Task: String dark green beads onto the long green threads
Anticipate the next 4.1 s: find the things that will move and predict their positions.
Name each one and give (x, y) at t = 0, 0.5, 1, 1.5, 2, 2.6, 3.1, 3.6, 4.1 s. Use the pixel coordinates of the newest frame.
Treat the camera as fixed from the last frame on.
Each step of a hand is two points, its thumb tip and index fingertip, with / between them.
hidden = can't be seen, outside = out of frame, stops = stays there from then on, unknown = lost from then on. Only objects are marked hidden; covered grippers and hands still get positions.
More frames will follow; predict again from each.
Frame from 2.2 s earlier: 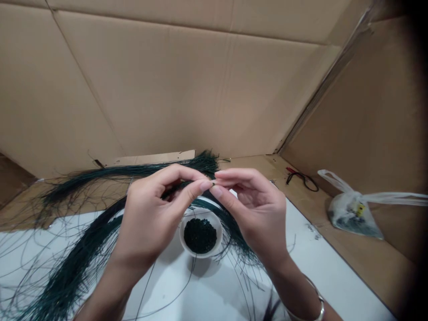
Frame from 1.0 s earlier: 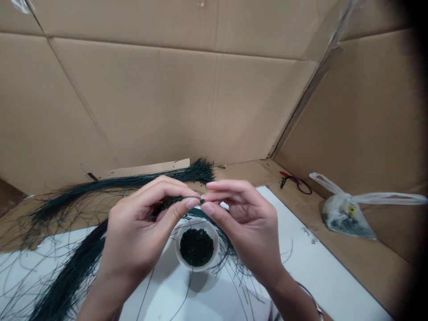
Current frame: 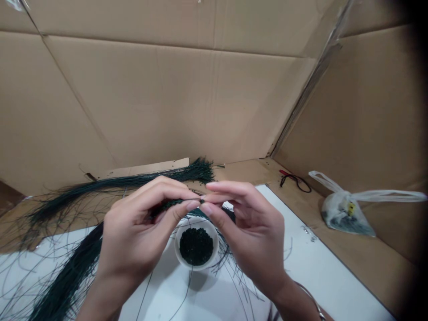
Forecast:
green thread strung with beads: (169, 205) (172, 207) (176, 207) (178, 209) (180, 207) (178, 205) (175, 207) stops
left hand: (191, 198)/(198, 205) (190, 200)/(198, 207) (191, 204)/(198, 210) (194, 206)/(199, 213) (195, 204)/(201, 210) (191, 209)/(195, 202) (190, 205)/(190, 211) (192, 202)/(190, 212) (194, 207)/(190, 214)
right hand: (202, 203)/(206, 189) (202, 207)/(207, 187) (202, 208)/(205, 193) (202, 208)/(207, 189) (202, 208)/(204, 189) (201, 210)/(204, 191) (201, 209)/(203, 190) (205, 210)/(207, 202) (203, 210)/(207, 201)

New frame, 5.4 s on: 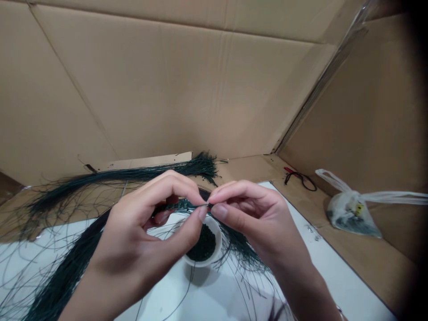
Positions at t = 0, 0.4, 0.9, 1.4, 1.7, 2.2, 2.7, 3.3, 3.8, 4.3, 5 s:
green thread strung with beads: (180, 206) (179, 206) (180, 208) (178, 209) (177, 209) (172, 212) (172, 214) (170, 210) (169, 213) (167, 211) (164, 210)
left hand: (197, 207)/(198, 214) (197, 207)/(201, 211) (194, 208)/(204, 214) (194, 207)/(202, 214) (195, 211)/(201, 216) (193, 208)/(199, 214) (188, 210)/(197, 216) (192, 210)/(202, 218) (189, 211)/(200, 218) (189, 208)/(195, 222) (195, 203)/(195, 210)
right hand: (208, 210)/(210, 202) (203, 218)/(212, 190) (207, 212)/(212, 187) (205, 211)/(209, 185) (200, 218)/(210, 184) (201, 216)/(211, 184) (198, 214)/(209, 188) (197, 220)/(212, 187) (199, 219)/(210, 194) (197, 216)/(207, 201) (198, 212)/(206, 199)

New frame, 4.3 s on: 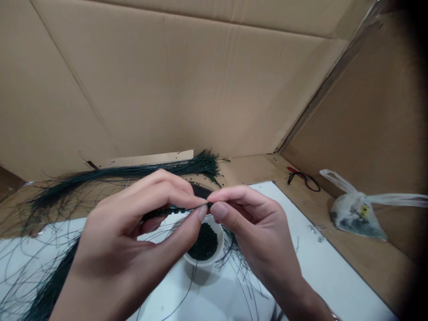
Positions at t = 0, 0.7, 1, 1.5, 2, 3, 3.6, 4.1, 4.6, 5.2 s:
small dark green bead: (209, 205) (210, 201) (212, 194) (216, 189) (221, 190) (230, 195) (232, 197) (233, 197) (229, 203) hidden
green thread strung with beads: (171, 210) (167, 210) (169, 207) (174, 207) (179, 209) (198, 232) (199, 237) (195, 228) (197, 229) (188, 208)
left hand: (193, 208)/(199, 223) (199, 203)/(199, 210) (200, 198)/(200, 212) (205, 193)/(205, 211) (214, 194)/(210, 216) (230, 182)/(234, 207) (238, 210)/(234, 230) (231, 206)/(213, 222) (234, 203)/(216, 222) (222, 185)/(220, 206)
right hand: (201, 216)/(213, 201) (202, 212)/(211, 199) (211, 194)/(216, 192) (214, 196)/(218, 188) (217, 196)/(228, 181) (227, 194)/(232, 190) (229, 197)/(232, 195) (230, 199)/(234, 190) (226, 207)/(231, 169) (224, 195)/(224, 195)

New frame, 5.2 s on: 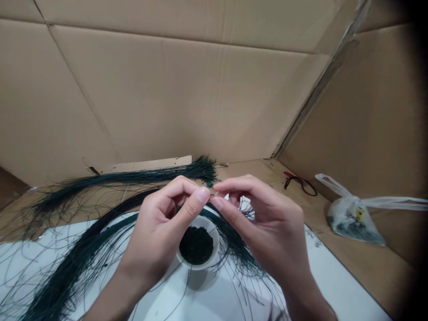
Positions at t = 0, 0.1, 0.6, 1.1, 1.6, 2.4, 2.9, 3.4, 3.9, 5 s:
green thread strung with beads: (179, 208) (179, 208) (171, 202) (171, 211) (177, 206) (181, 207) (182, 208) (179, 201) (180, 207) (187, 218)
left hand: (210, 187)/(210, 207) (209, 187)/(209, 207) (198, 188)/(200, 207) (203, 193)/(203, 216) (203, 200)/(207, 196) (206, 205)/(210, 206) (211, 207)/(214, 211) (201, 196)/(205, 202) (200, 206)/(205, 210) (199, 206)/(203, 214)
right hand: (213, 197)/(213, 196) (215, 199)/(212, 202) (217, 194)/(221, 202) (212, 204)/(208, 207) (215, 201)/(215, 208) (217, 204)/(217, 210) (228, 203)/(221, 210) (204, 212)/(204, 205) (215, 200)/(214, 204) (209, 208)/(210, 213)

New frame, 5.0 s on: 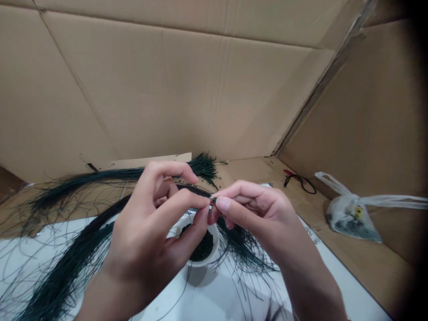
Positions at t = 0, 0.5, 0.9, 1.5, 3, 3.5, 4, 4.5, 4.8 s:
green thread strung with beads: (189, 216) (166, 211) (165, 213) (182, 221) (177, 210) stops
left hand: (201, 204)/(205, 212) (195, 205)/(205, 215) (193, 207)/(208, 220) (202, 208)/(208, 219) (198, 203)/(210, 211) (194, 203)/(205, 211) (193, 205)/(204, 212) (191, 203)/(206, 207) (193, 200)/(206, 205)
right hand: (210, 205)/(212, 211) (210, 205)/(213, 213) (210, 202)/(215, 215) (212, 205)/(217, 219) (210, 204)/(215, 219) (205, 205)/(207, 207) (204, 201)/(213, 212) (202, 201)/(212, 212) (204, 200)/(208, 207)

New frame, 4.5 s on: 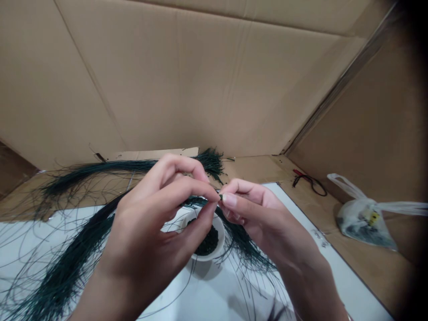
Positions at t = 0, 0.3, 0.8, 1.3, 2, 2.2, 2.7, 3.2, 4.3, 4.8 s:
small dark green bead: (221, 197) (221, 195) (223, 196) (223, 197) (224, 195) (224, 196) (224, 192) (223, 186) (217, 220) (206, 220)
green thread strung with beads: (189, 202) (188, 201) (188, 202) (190, 202) (191, 208) (190, 211) hidden hidden (149, 245) (135, 248)
left hand: (203, 197)/(219, 202) (205, 194)/(219, 201) (203, 193)/(220, 200) (206, 197)/(218, 201) (208, 191)/(216, 198) (206, 191)/(216, 201) (204, 190)/(217, 197) (209, 187)/(223, 194) (188, 214)/(207, 233) (185, 218)/(198, 227)
right hand: (216, 196)/(225, 208) (217, 195)/(221, 202) (220, 195)/(222, 204) (217, 201)/(222, 202) (221, 192)/(223, 205) (221, 193)/(221, 204) (222, 191)/(226, 201) (222, 187)/(223, 192) (217, 222)/(218, 228) (204, 220)/(208, 230)

